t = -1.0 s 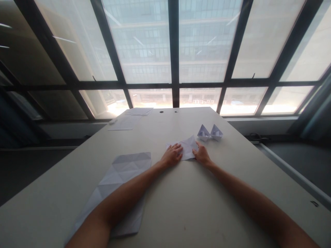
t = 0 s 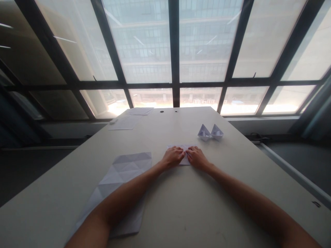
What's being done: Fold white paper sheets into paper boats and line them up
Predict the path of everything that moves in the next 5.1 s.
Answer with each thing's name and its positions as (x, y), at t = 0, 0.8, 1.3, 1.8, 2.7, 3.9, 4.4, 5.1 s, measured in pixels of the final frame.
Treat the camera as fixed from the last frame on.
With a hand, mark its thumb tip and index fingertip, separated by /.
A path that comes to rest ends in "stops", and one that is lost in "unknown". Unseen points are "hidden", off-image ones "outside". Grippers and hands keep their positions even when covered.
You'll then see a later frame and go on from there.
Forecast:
left hand: (185, 152)/(184, 155) (185, 158)/(186, 148) (186, 159)/(188, 150) (186, 156)/(181, 146) (186, 160)/(188, 148) (183, 154)/(185, 151) (184, 156)/(188, 156) (185, 159)/(189, 153)
right hand: (188, 155)/(186, 154) (186, 157)/(184, 148) (189, 154)/(188, 147) (187, 156)/(188, 147) (187, 157)/(185, 148) (187, 155)/(183, 155) (188, 154)/(187, 156) (187, 156)/(185, 151)

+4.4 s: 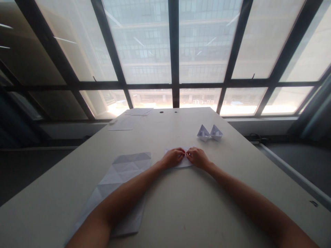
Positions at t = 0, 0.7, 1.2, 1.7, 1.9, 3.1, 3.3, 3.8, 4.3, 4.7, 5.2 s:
folded white paper sheet: (183, 158) (186, 158) (186, 158) (186, 158) (186, 158) (184, 158) (184, 157) (184, 156) (184, 156) (184, 154) (185, 150)
left hand: (183, 156)/(187, 156) (184, 159)/(189, 154) (185, 158)/(187, 153) (183, 157)/(186, 151) (184, 159)/(187, 150) (183, 155)/(184, 153) (182, 154)/(184, 152) (183, 152)/(184, 153) (182, 149)/(183, 151) (180, 146)/(181, 146) (177, 147)/(180, 143)
right hand: (187, 154)/(187, 157) (186, 157)/(185, 151) (185, 157)/(187, 153) (188, 157)/(185, 149) (189, 158)/(184, 148) (186, 155)/(183, 154) (187, 154)/(184, 154) (188, 154)/(184, 153) (189, 151)/(187, 152) (190, 148)/(189, 149) (193, 146)/(192, 147)

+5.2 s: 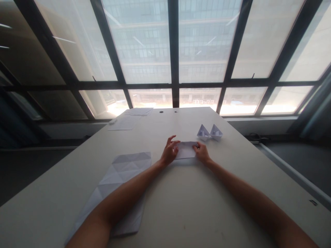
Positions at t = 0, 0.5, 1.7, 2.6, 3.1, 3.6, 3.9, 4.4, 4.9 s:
left hand: (176, 147)/(180, 143) (183, 157)/(187, 150) unknown
right hand: (193, 146)/(192, 146) (192, 149)/(192, 142) (186, 155)/(185, 147) (189, 153)/(191, 146) (188, 154)/(187, 147) (186, 156)/(184, 148) (186, 155)/(185, 147) (189, 153)/(188, 147) (186, 156)/(184, 147)

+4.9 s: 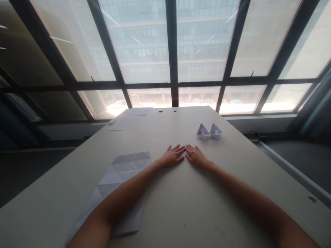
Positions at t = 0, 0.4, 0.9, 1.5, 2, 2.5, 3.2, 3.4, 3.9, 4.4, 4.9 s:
left hand: (185, 158)/(187, 148) (183, 156)/(188, 148) (185, 157)/(185, 147) (183, 155)/(181, 146) (183, 156)/(186, 148) (184, 156)/(188, 149) (185, 156)/(187, 148) (186, 156)/(187, 148) (185, 156)/(186, 148) (186, 156)/(185, 147) (186, 157)/(188, 149)

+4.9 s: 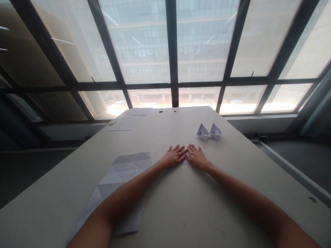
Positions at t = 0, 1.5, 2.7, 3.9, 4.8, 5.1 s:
left hand: (186, 157)/(188, 149) (181, 151)/(179, 145) (184, 156)/(187, 147) (181, 151)/(177, 145) (179, 145)/(180, 141) (179, 144)/(181, 142)
right hand: (186, 155)/(187, 147) (184, 158)/(181, 150) (184, 156)/(184, 147) (185, 158)/(183, 150) (182, 157)/(185, 157) (186, 155)/(185, 156)

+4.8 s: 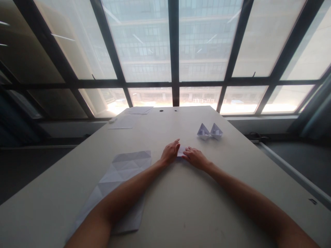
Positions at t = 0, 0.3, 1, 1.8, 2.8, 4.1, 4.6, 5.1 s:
left hand: (180, 144)/(181, 141) (179, 143)/(181, 141) (182, 153)/(184, 150) (179, 154)/(186, 153) (184, 156)/(188, 151) (183, 152)/(183, 148) (184, 156)/(187, 148) (185, 156)/(188, 148)
right hand: (182, 157)/(184, 157) (186, 154)/(185, 155) (195, 144)/(193, 145) (198, 146)/(199, 140) (194, 148)/(190, 143) (186, 154)/(185, 147) (187, 155)/(183, 148) (187, 152)/(186, 147)

